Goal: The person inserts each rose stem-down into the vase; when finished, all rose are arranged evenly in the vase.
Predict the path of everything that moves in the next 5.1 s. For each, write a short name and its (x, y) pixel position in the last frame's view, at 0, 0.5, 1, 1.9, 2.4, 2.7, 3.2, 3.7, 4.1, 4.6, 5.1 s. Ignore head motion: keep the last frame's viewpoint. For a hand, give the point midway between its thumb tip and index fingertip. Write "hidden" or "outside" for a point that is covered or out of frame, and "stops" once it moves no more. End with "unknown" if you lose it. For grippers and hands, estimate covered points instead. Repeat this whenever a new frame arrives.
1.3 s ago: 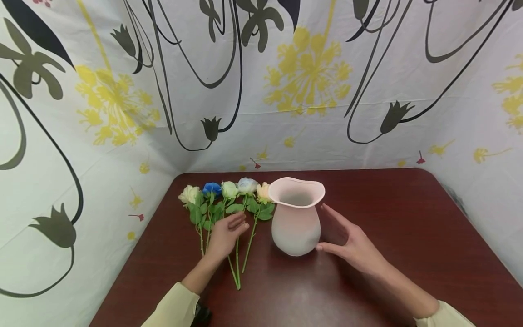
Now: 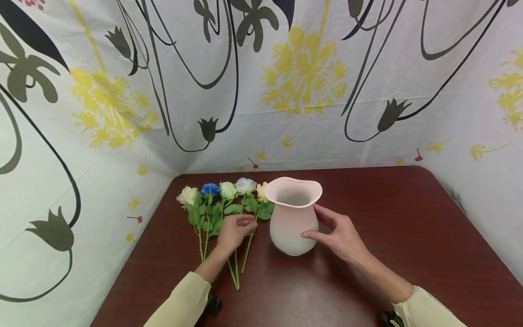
peach rose: (261, 193) (260, 176) (240, 143) (189, 97) (187, 85) (206, 88) (240, 102) (311, 187) stops
left hand: (260, 221) (253, 210) (241, 188) (230, 154) (234, 146) (246, 152) (264, 164) (282, 173) (276, 173) (263, 172) (234, 171)

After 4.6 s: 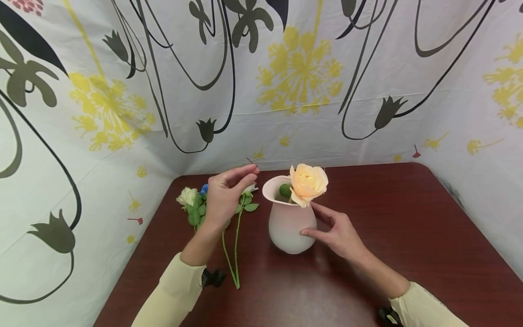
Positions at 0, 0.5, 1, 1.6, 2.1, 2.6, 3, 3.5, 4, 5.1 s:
pale bluish-white rose: (249, 189) (249, 189) (249, 189) (249, 189) (249, 189) (249, 189) (247, 186) (247, 186) (246, 179) (224, 139)
left hand: (260, 171) (232, 171) (226, 191) (234, 205) (241, 211) (244, 213) (246, 215) (247, 216) (245, 211) (231, 180)

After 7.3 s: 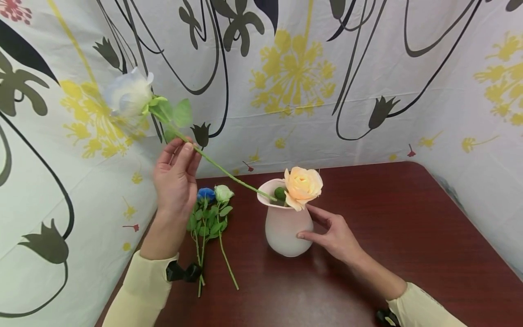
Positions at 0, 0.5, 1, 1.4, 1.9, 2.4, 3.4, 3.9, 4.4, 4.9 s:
pale bluish-white rose: (131, 95) (159, 90) (181, 88) (205, 92) (297, 145) stops
left hand: (192, 141) (209, 144) (224, 146) (240, 151) (263, 173) (245, 178) (214, 177) (209, 186) (212, 198) (218, 207)

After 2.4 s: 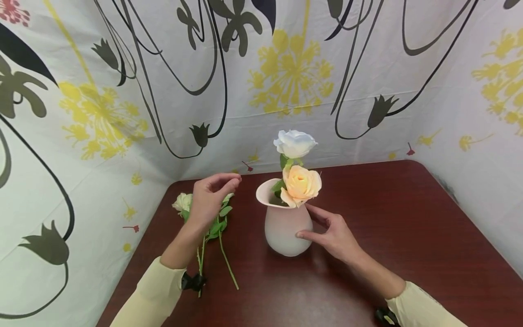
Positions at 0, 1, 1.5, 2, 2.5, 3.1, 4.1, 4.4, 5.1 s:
light green rose: (223, 194) (223, 194) (223, 194) (223, 194) (223, 194) (223, 194) (229, 197) (232, 195) (237, 185)
left hand: (244, 178) (213, 177) (209, 186) (212, 198) (218, 207) (224, 213) (226, 222) (227, 221) (229, 209)

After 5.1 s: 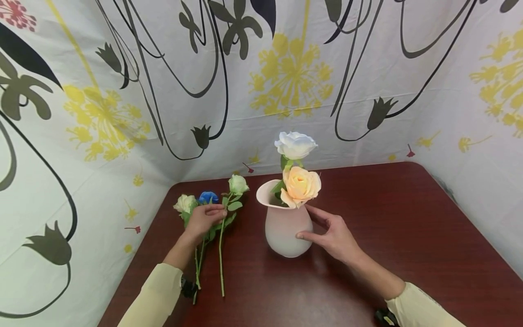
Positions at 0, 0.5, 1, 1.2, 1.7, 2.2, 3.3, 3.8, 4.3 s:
light green rose: (238, 185) (236, 167) (225, 143) (207, 129) (190, 104) (159, 87) (155, 87) (175, 91) (204, 98)
left hand: (230, 210) (230, 199) (225, 182) (217, 172) (205, 154) (195, 142) (199, 143) (214, 147) (231, 156)

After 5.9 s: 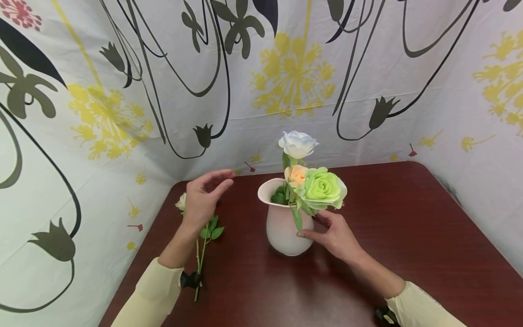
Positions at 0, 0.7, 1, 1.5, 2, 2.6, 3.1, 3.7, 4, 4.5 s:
deep blue rose: (211, 197) (211, 197) (211, 197) (211, 197) (211, 197) (211, 197) (210, 198) (209, 197) (210, 195) (201, 179)
left hand: (237, 177) (206, 177) (200, 184) (204, 200) (210, 210) (213, 221) (213, 223) (212, 221) (210, 223) (205, 209)

